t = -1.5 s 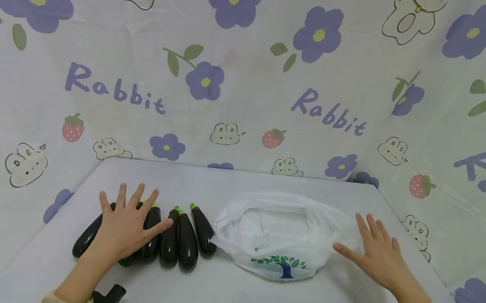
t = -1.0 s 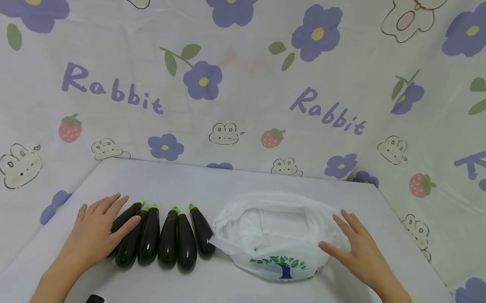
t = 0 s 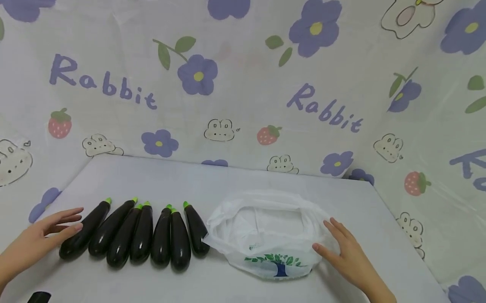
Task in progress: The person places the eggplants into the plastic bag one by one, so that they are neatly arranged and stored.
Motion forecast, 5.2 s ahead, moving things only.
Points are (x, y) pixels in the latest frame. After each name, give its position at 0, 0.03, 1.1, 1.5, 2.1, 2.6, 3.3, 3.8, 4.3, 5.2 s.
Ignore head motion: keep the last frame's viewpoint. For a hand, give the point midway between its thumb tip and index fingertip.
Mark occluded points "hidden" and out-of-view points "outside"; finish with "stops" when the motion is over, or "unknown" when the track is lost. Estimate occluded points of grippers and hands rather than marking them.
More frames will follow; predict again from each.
dark purple eggplant: (84, 231) (84, 231) (84, 231) (81, 229) (81, 227) (82, 221) (90, 215) (99, 216) (112, 215) (176, 213)
left hand: (104, 212) (103, 212) (102, 217) (102, 215) (99, 213) (99, 210) (105, 205) (111, 205) (123, 206) (181, 203)

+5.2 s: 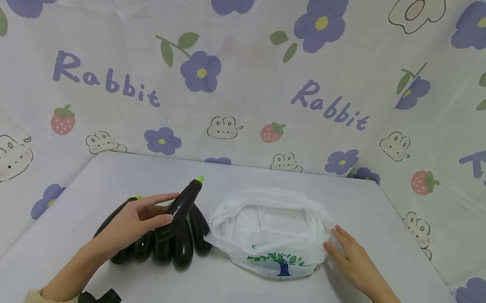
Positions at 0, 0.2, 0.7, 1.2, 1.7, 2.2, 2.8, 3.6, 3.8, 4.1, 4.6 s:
dark purple eggplant: (179, 210) (198, 212) (235, 221) (261, 226) (278, 227) (292, 229) (304, 236) (304, 233) stops
left hand: (184, 200) (203, 201) (239, 209) (265, 212) (283, 213) (296, 214) (304, 222) stops

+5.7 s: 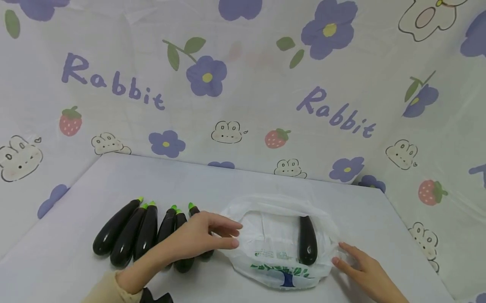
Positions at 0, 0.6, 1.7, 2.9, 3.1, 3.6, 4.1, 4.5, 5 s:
left hand: (245, 227) (153, 207) (122, 210) (128, 214) (128, 214) (125, 212) (124, 209) (126, 211) (127, 211)

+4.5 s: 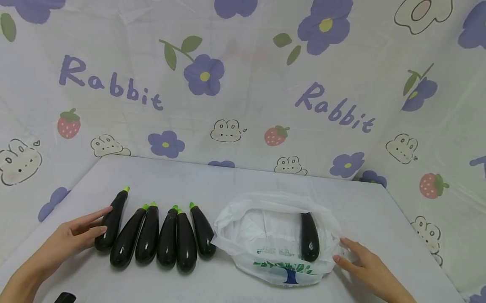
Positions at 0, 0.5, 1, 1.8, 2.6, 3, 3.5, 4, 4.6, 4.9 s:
dark purple eggplant: (112, 221) (113, 222) (111, 221) (110, 213) (127, 215) (134, 219) (146, 220) (200, 224) (238, 232) (247, 231)
left hand: (126, 212) (127, 211) (127, 212) (124, 205) (136, 207) (143, 210) (154, 209) (204, 214) (242, 218) (251, 217)

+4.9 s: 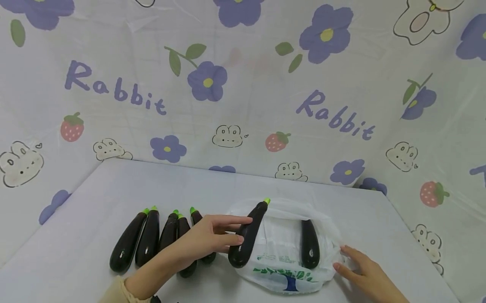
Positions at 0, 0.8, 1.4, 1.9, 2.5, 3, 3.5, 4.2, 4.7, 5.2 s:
dark purple eggplant: (248, 236) (276, 248) (290, 248) (292, 245) stops
left hand: (252, 222) (279, 232) (294, 234) (298, 230) (301, 231) (301, 231) (301, 231) (301, 231) (300, 231) (294, 221)

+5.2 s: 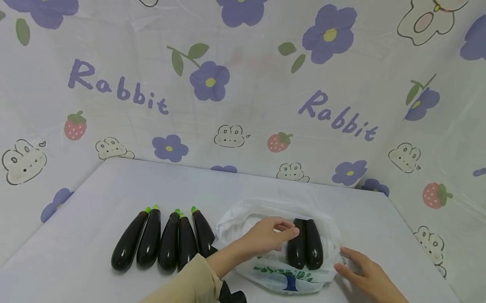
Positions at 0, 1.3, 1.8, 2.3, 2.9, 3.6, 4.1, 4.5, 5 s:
left hand: (296, 222) (135, 211) (136, 214) (137, 215) (141, 217) (143, 220) (145, 222) stops

